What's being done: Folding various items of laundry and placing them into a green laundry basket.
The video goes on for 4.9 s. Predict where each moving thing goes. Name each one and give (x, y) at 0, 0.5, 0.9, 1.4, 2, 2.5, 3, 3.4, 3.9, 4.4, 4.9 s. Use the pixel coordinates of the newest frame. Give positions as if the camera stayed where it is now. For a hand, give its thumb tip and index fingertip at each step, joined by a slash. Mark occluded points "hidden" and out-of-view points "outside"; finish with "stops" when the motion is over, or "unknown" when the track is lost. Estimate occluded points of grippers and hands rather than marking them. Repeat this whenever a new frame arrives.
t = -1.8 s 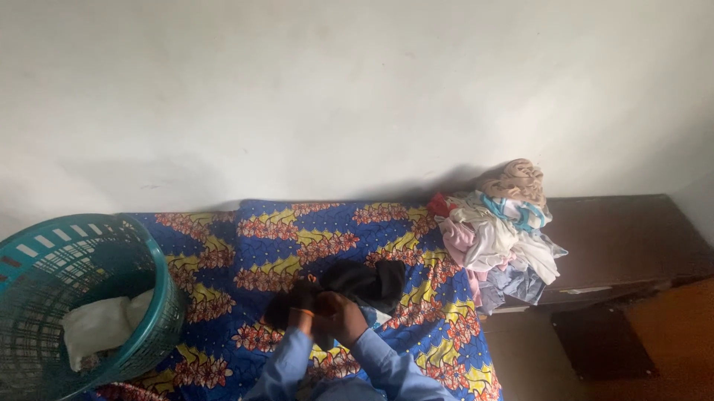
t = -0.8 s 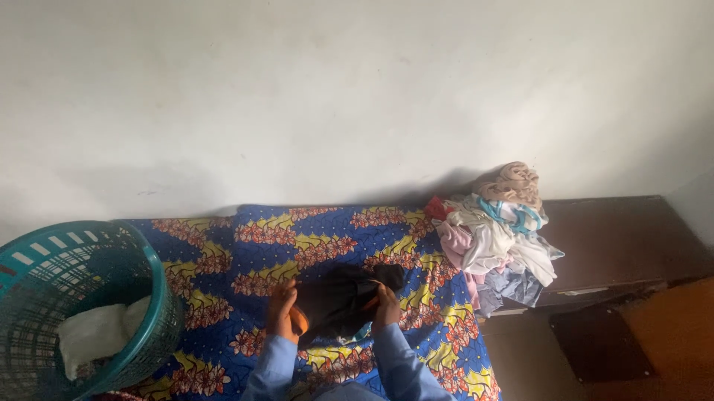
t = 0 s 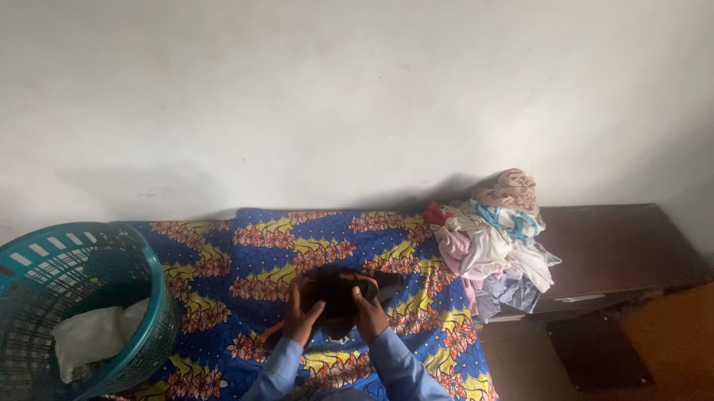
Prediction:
black T-shirt with orange trim: (337, 299) (341, 302) (329, 310) (350, 306) (360, 306) (384, 297) (380, 304) (335, 321) (331, 298) (350, 291) (346, 302)
left hand: (321, 301)/(298, 271) (312, 306)/(312, 295) (300, 293)/(302, 290) (362, 321)/(359, 303) (362, 333)/(365, 313) (375, 344)/(385, 326) (366, 331)/(365, 318) (309, 295)/(308, 293) (261, 291)/(259, 287) (291, 281)/(289, 266) (307, 286)/(301, 264)
right hand: (358, 287)/(352, 279) (385, 271)/(368, 260) (383, 277)/(371, 291) (342, 311)/(334, 304) (347, 330)/(339, 314) outside/(388, 381) (334, 337)/(332, 309) (327, 332)/(327, 302) (407, 265)/(403, 262) (400, 272)/(399, 266) (357, 290)/(354, 274)

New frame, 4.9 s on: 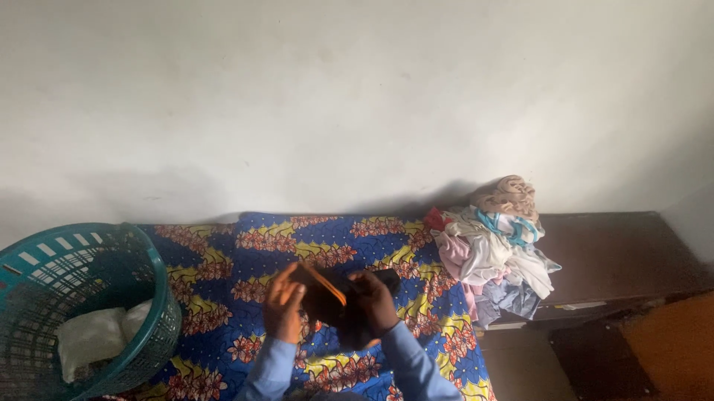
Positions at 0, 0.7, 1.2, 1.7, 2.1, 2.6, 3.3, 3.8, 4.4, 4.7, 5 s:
black T-shirt with orange trim: (340, 305) (351, 329) (352, 321) (351, 323) (339, 320) (356, 321) (365, 318) (353, 273) (351, 285) stops
left hand: (302, 288)/(296, 267) (330, 311)/(336, 290) (317, 316)/(316, 308) (310, 307)/(306, 306) (283, 292)/(280, 289) (335, 326)/(322, 295) (283, 325)/(287, 323) (257, 228)/(265, 230) (292, 301)/(287, 295) (293, 307)/(285, 301) (299, 309)/(290, 312)
right hand: (352, 294)/(349, 278) (366, 294)/(363, 288) (390, 278)/(387, 273) (394, 277)/(390, 271) (373, 296)/(371, 290) (388, 280)/(386, 274) (449, 268)/(445, 259) (436, 200)/(437, 185) (416, 283)/(420, 280) (410, 286)/(414, 285) (418, 301)/(421, 291)

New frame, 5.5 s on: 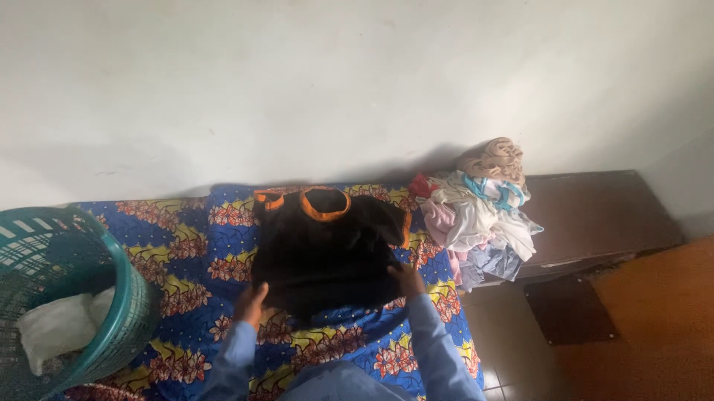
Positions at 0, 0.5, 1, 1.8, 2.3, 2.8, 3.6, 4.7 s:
black T-shirt with orange trim: (328, 256) (329, 247) (329, 245) (329, 244) (328, 246) (328, 259) (323, 278) (325, 266)
left hand: (266, 283)/(263, 276) (297, 293)/(292, 285) (304, 293)/(298, 288) (294, 289)/(290, 282) (292, 287)/(281, 269) (256, 323)/(252, 307) (258, 283)/(249, 271) (230, 237)/(232, 236)
right hand: (387, 269)/(390, 272) (391, 272)/(395, 268) (384, 275)/(388, 272) (395, 271)/(397, 266) (397, 274)/(398, 267) (400, 286)/(399, 275) (391, 263)/(391, 256) (415, 224)/(412, 229)

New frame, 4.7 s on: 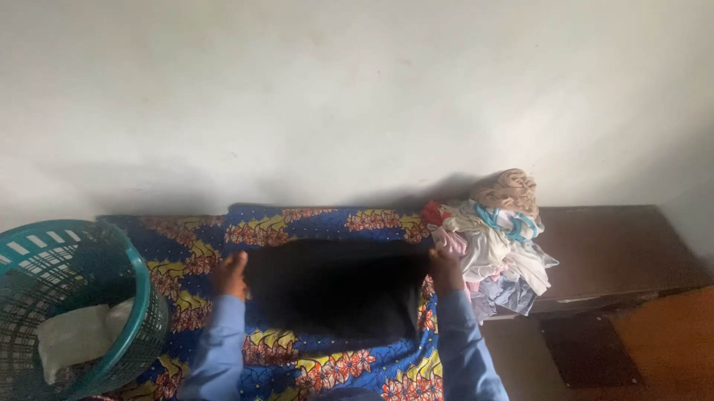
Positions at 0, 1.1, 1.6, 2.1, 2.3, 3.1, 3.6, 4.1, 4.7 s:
black T-shirt with orange trim: (337, 287) (337, 271) (335, 295) (337, 304) (337, 306) (339, 306) (345, 306) (344, 309) (338, 311)
left hand: (246, 254)/(248, 254) (253, 309)/(253, 308) (263, 333)/(261, 330) (268, 353)/(267, 347) (270, 353)/(260, 355) (277, 293)/(277, 284) (294, 269)/(287, 264) (282, 256)/(278, 256) (281, 258)/(279, 256)
right hand: (429, 249)/(426, 254) (444, 279)/(437, 281) (413, 317)/(415, 314) (418, 328)/(419, 319) (421, 327)/(422, 321) (388, 313)/(384, 298) (387, 317)/(383, 297) stops

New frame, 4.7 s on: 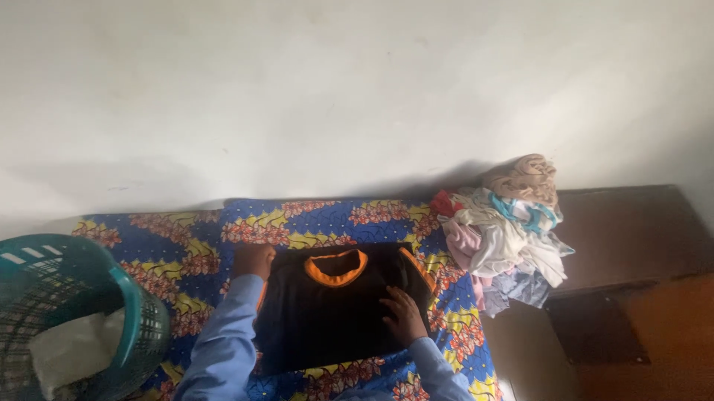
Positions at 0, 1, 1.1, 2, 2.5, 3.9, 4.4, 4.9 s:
black T-shirt with orange trim: (335, 310) (329, 305) (329, 304) (331, 303) (332, 304) (336, 292) (332, 291) (332, 280)
left hand: (274, 255)/(272, 253) (233, 296)/(214, 286) (230, 299)/(207, 285) (237, 305)/(226, 308) (249, 285)/(243, 281) (264, 350)/(274, 336) (256, 343)/(254, 338) (259, 290)/(255, 284)
right hand: (386, 319)/(382, 298) (416, 271)/(426, 268) (420, 273)/(429, 272) (425, 267)/(429, 269) (414, 270)/(419, 264) (409, 329)/(405, 322) (414, 320)/(412, 313) (402, 276)/(400, 269)

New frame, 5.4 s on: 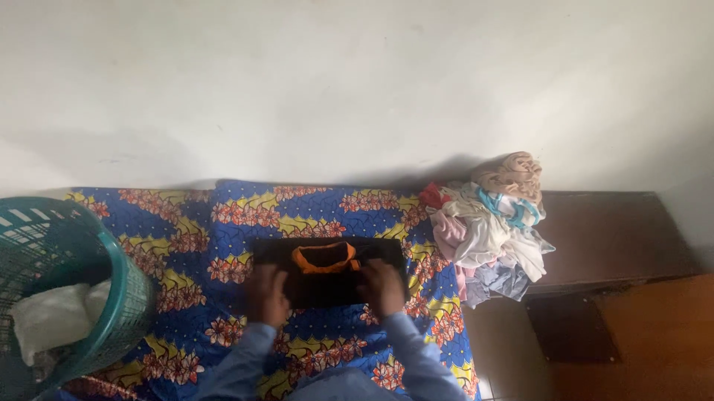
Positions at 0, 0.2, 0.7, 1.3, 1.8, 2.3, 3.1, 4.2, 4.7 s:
black T-shirt with orange trim: (326, 274) (326, 274) (326, 274) (329, 289) (329, 281) (329, 275) (328, 275) (328, 286) (326, 294)
left hand: (286, 277)/(283, 273) (319, 309)/(324, 282) (261, 298)/(278, 279) (262, 313)/(266, 296) (266, 276)/(254, 266) (252, 262)/(247, 259) (288, 280)/(285, 261) (265, 286)/(257, 268) (264, 289)/(242, 278)
right hand: (361, 288)/(363, 269) (328, 306)/(328, 276) (373, 301)/(379, 269) (393, 298)/(394, 289) (398, 264)/(398, 256) (403, 257)/(404, 251) (355, 278)/(356, 257) (397, 283)/(395, 269) (402, 272)/(404, 258)

